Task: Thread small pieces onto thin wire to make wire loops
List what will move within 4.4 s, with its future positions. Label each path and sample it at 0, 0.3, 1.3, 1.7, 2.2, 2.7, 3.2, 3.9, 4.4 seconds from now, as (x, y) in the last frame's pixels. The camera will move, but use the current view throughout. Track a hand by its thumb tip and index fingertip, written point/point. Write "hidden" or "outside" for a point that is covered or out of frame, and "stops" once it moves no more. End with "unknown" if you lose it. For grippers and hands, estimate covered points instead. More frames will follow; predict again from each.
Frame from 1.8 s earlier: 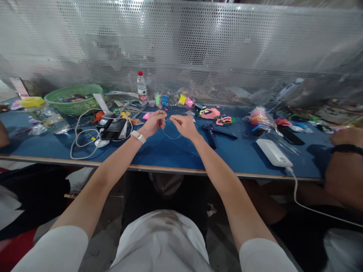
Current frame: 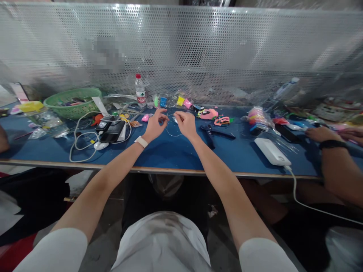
thin wire loop: (173, 135) (173, 134) (172, 135) (170, 135) (172, 136) (173, 135) (172, 133) (171, 131) (170, 121)
left hand: (165, 121)/(168, 112) (167, 123)/(166, 113) (170, 115)/(163, 122) (166, 113)/(164, 118) (166, 114)/(165, 116) (168, 118)/(168, 119) (167, 117)/(168, 119) (167, 117)/(165, 119) (168, 117)/(169, 119)
right hand: (174, 112)/(172, 118) (173, 113)/(171, 118) (171, 119)/(167, 118) (170, 120)/(166, 119) (172, 115)/(168, 116) (176, 111)/(173, 115) (175, 113)/(172, 115) (173, 114)/(171, 116) (169, 116)/(167, 114)

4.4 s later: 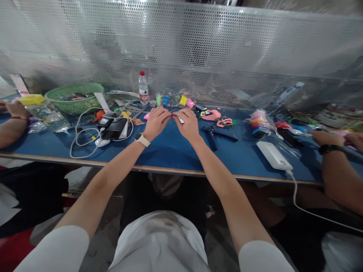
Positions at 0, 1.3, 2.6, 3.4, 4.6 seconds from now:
thin wire loop: (173, 121) (173, 130) (173, 129) (171, 136) (174, 132)
right hand: (173, 115)/(170, 113) (176, 112)/(176, 116) (174, 113)/(176, 116) (176, 110)/(177, 116) (179, 111)/(174, 110)

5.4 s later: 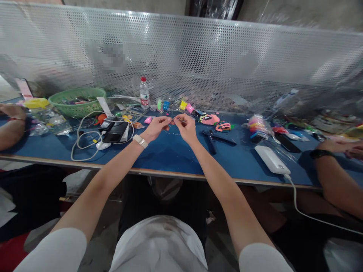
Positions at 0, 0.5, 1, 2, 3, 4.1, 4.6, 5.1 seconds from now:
left hand: (174, 119)/(173, 122) (175, 118)/(172, 119) (172, 117)/(171, 122) (174, 120)/(171, 129) (175, 121)/(174, 122) (171, 122)/(166, 127) (175, 122)/(175, 128) (173, 120)/(172, 120)

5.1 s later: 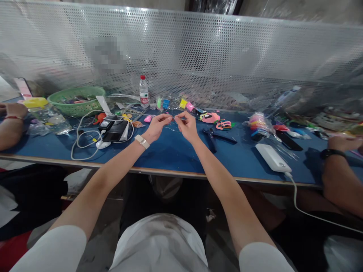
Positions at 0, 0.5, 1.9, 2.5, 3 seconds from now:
left hand: (173, 118)/(171, 118) (174, 117)/(173, 121) (172, 122)/(168, 124) (169, 119)/(167, 125) (171, 118)/(170, 121)

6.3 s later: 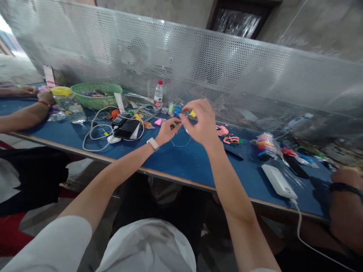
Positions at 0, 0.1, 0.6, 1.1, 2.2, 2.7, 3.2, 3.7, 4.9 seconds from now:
thin wire loop: hidden (180, 141) (180, 141) (182, 135) (179, 141) (181, 132) (182, 134) (180, 141) (182, 135)
right hand: (175, 124)/(176, 118) (183, 118)/(184, 116) (183, 125)/(183, 127) (184, 127)/(183, 129) (182, 124)/(183, 128) (184, 124)/(184, 128) (182, 125)/(183, 127) (182, 124)/(184, 127) (184, 128)/(185, 130)

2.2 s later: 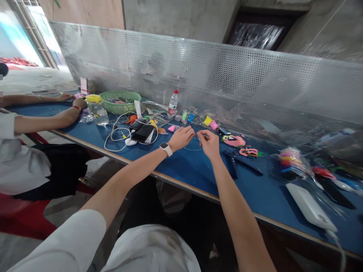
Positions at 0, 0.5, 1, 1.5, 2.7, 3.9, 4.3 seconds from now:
thin wire loop: (192, 149) (195, 140) (196, 142) (194, 148) (196, 143) stops

